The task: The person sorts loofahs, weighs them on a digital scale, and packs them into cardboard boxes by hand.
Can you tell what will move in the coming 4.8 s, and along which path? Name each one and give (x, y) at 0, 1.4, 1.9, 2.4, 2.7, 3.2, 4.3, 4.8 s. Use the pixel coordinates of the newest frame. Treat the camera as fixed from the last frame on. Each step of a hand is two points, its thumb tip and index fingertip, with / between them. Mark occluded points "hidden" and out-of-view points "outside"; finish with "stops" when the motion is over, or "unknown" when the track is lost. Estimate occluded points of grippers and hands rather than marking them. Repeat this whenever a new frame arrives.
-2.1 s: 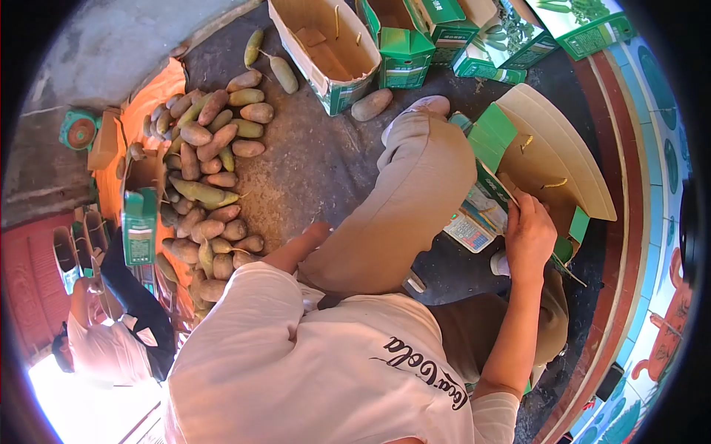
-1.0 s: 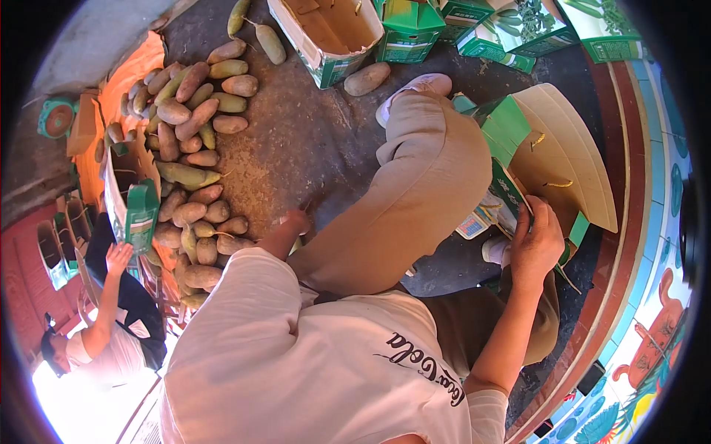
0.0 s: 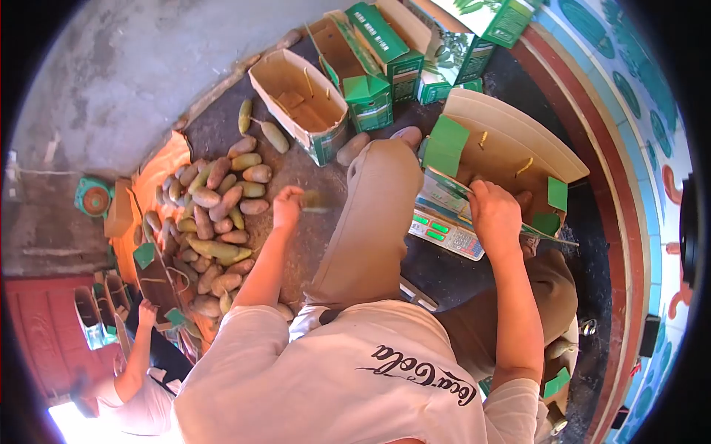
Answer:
yellow-green loofah: (312, 200) (482, 173) stops
green cardboard box with wide open flaps: (497, 172) (510, 181) (503, 174) (492, 160) (486, 154) (482, 153) (513, 170) (527, 189)
left hand: (299, 197)/(303, 192) (394, 104)/(405, 101) (340, 157)/(345, 155) (349, 169)/(345, 163) (355, 166)/(347, 150) (364, 168)/(355, 147) (327, 199)/(324, 205) (327, 135)/(324, 124)
right hand: (472, 195)/(479, 195) (477, 200)/(482, 196) (475, 197)/(481, 199) (475, 199)/(477, 186) (475, 204)/(476, 179) (479, 211)/(477, 178) (479, 204)/(482, 197) (474, 207)/(476, 201)

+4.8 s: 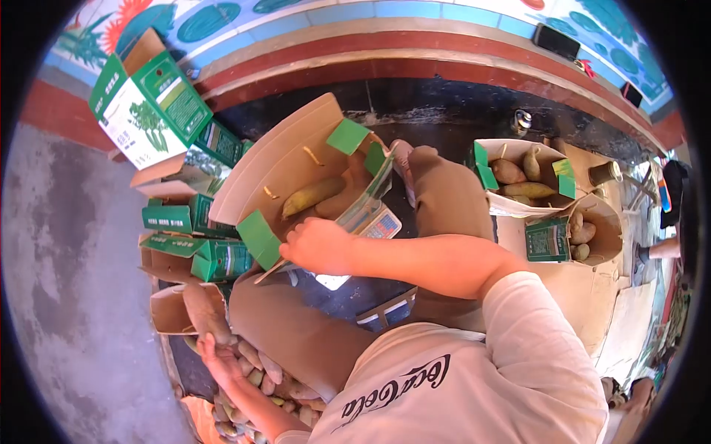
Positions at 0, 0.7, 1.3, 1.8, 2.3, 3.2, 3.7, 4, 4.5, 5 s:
plump oval brown loofah: hidden hidden hidden hidden hidden hidden (240, 337) (211, 266) (331, 191) (331, 191)
large long pinkish-brown loofah: (208, 315) (235, 341) (253, 356) (284, 373) (315, 387) stops
green cardboard box with wide open flaps: (311, 189) (319, 184) (316, 183) (296, 195) (267, 228) (266, 222) (284, 208) (292, 200) (288, 205) (277, 226)
left hand: (208, 336)/(204, 327) (213, 261)/(196, 247) (266, 344)/(261, 344) (326, 358)/(315, 357) (349, 355)/(334, 348) (339, 363)/(332, 360) (241, 343)/(216, 348) (200, 294)/(174, 291) (215, 277)/(203, 268) (265, 355)/(261, 354)
right hand: (303, 256)/(299, 252) (300, 255)/(297, 251) (304, 256)/(297, 248) (298, 249)/(296, 245) (291, 251)/(280, 245) (290, 253)/(280, 246) (303, 253)/(298, 252) (304, 254)/(301, 252) (303, 252)/(299, 250) (290, 257)/(291, 252)

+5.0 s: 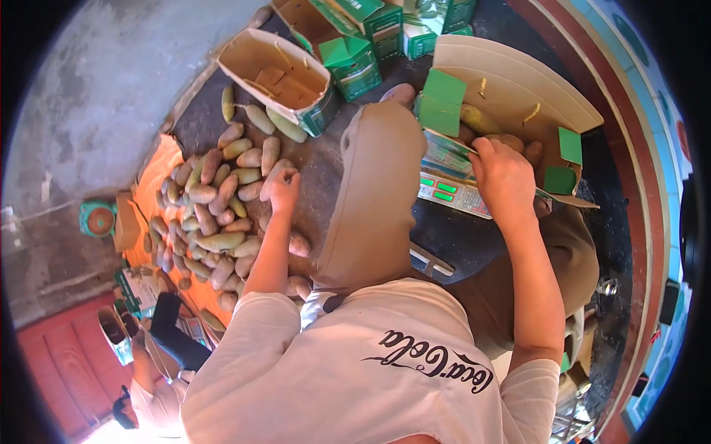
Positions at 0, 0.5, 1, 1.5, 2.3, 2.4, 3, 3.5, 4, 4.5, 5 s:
large long pinkish-brown loofah: (291, 241) (278, 230) (281, 231) (290, 214) (305, 210) (309, 211) (316, 220) (300, 91) (495, 115) (484, 122) (484, 122)
left hand: (297, 175)/(293, 170) (305, 239)/(285, 233) (304, 234)/(279, 237) (302, 206)/(283, 201) (322, 208)/(299, 221) (323, 206)/(309, 218) (311, 204)/(323, 211) (277, 110)/(301, 104) (506, 125)/(492, 96) (475, 84)/(479, 63) (306, 93)/(301, 77)
right hand: (475, 155)/(483, 155) (474, 151)/(479, 142) (477, 144)/(478, 131) (477, 140)/(477, 127) (476, 140)/(476, 125) (476, 140)/(476, 125) (476, 154)/(482, 144) (481, 169)/(483, 163) (475, 176)/(478, 165) (476, 165)/(478, 160) (481, 162)/(481, 155)

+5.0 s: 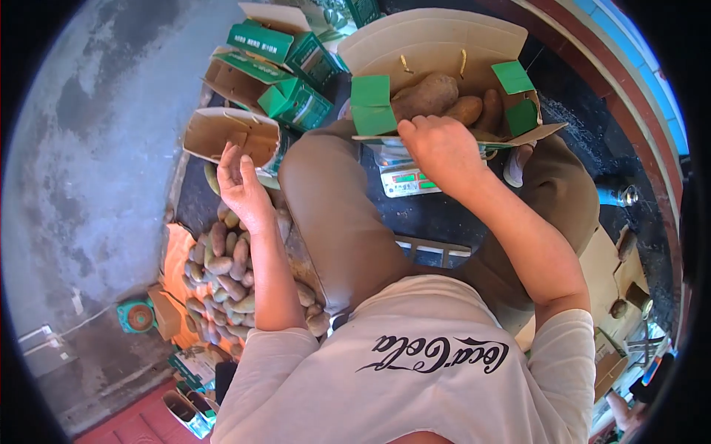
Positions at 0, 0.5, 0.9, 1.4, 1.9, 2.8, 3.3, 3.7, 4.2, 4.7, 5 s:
green cardboard box with wide open flaps: (442, 91) (440, 103) (441, 107) (441, 107) (441, 107) (424, 103) (424, 92) (430, 94) (436, 90) (445, 87) (441, 85)
left hand: (245, 158)/(236, 147) (247, 154)/(235, 142) (261, 151)/(248, 139) (264, 154)/(251, 145) (267, 156)/(254, 146) (256, 166)/(241, 158) (298, 225)/(287, 221) (314, 283)/(300, 278) (319, 301)/(303, 293) (286, 295)/(280, 283) (284, 291)/(280, 280)
right hand: (419, 142)/(416, 137) (396, 134)/(413, 130) (419, 107)/(426, 100) (427, 110)/(434, 101) (424, 113)/(435, 110) (421, 112)/(431, 108) (427, 107)/(432, 104) (431, 97)/(437, 92) (438, 94)/(442, 90) (449, 92)/(453, 92) (444, 92)/(450, 90)

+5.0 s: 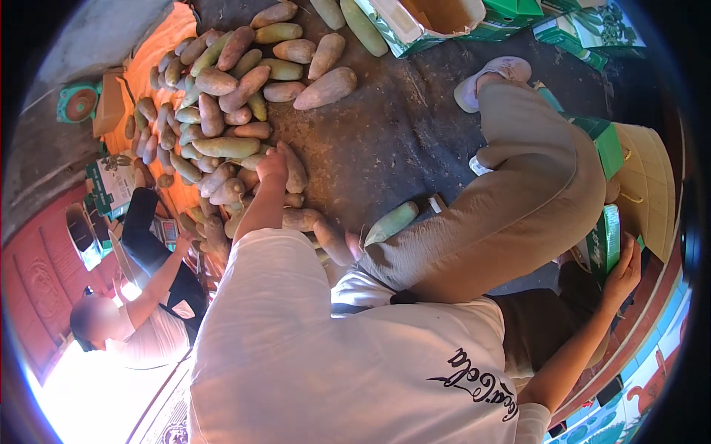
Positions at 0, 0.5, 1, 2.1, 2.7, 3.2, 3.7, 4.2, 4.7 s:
small slender brown loofah: (292, 166) (377, 190) (490, 229) stops
green cardboard box with wide open flaps: (620, 202) (615, 202) (614, 205) (627, 248) (626, 241) (625, 239) (616, 218) (621, 217) (637, 240)
left hand: (277, 162)/(280, 145) (345, 142)/(334, 125) (313, 140)/(292, 126) (634, 252)/(656, 233) (630, 209)/(651, 190) (620, 204)/(646, 196) (617, 202)/(639, 196) (622, 222)/(640, 219) (624, 252)/(644, 248)
right hand: (632, 241)/(629, 233) (630, 241)/(627, 232) (627, 243)/(626, 237) (599, 288)/(605, 291) (602, 282)/(606, 284) (600, 284)/(606, 287) (594, 292)/(602, 291) (606, 298)/(615, 279) (646, 303)/(650, 296)

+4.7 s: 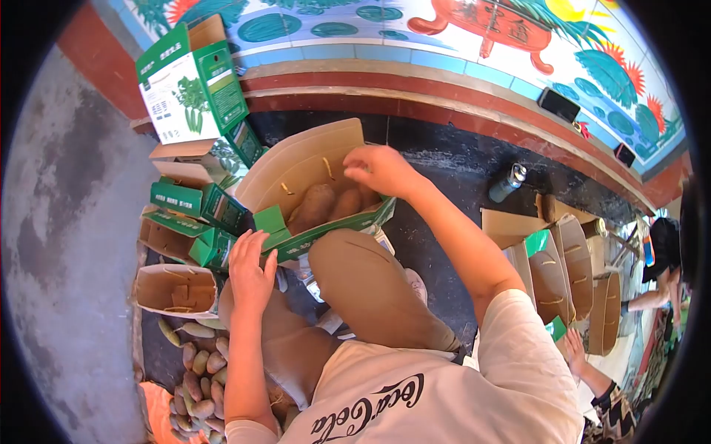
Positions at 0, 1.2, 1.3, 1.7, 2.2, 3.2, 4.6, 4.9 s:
green cardboard box with wide open flaps: (317, 194) (322, 195) (321, 193) (314, 196) (330, 204) (309, 202) (254, 251) (254, 251)
bunch of empty green and white cartons: (539, 283) (539, 283) (539, 283) (539, 283) (539, 283) (509, 280) (89, 312) (96, 241)
left hand: (272, 254)/(264, 236) (295, 246)/(289, 236) (297, 245)/(290, 235) (298, 245)/(289, 243) (301, 249)/(294, 246) (300, 245)/(292, 245) (174, 317)/(147, 324) (159, 279)/(138, 281)
right hand: (350, 174)/(351, 164) (486, 207)/(490, 203) (448, 166)/(450, 162) (323, 141)/(326, 132) (339, 156)/(338, 156) (524, 285)/(534, 276) (125, 186)/(129, 178) (131, 171)/(133, 166)

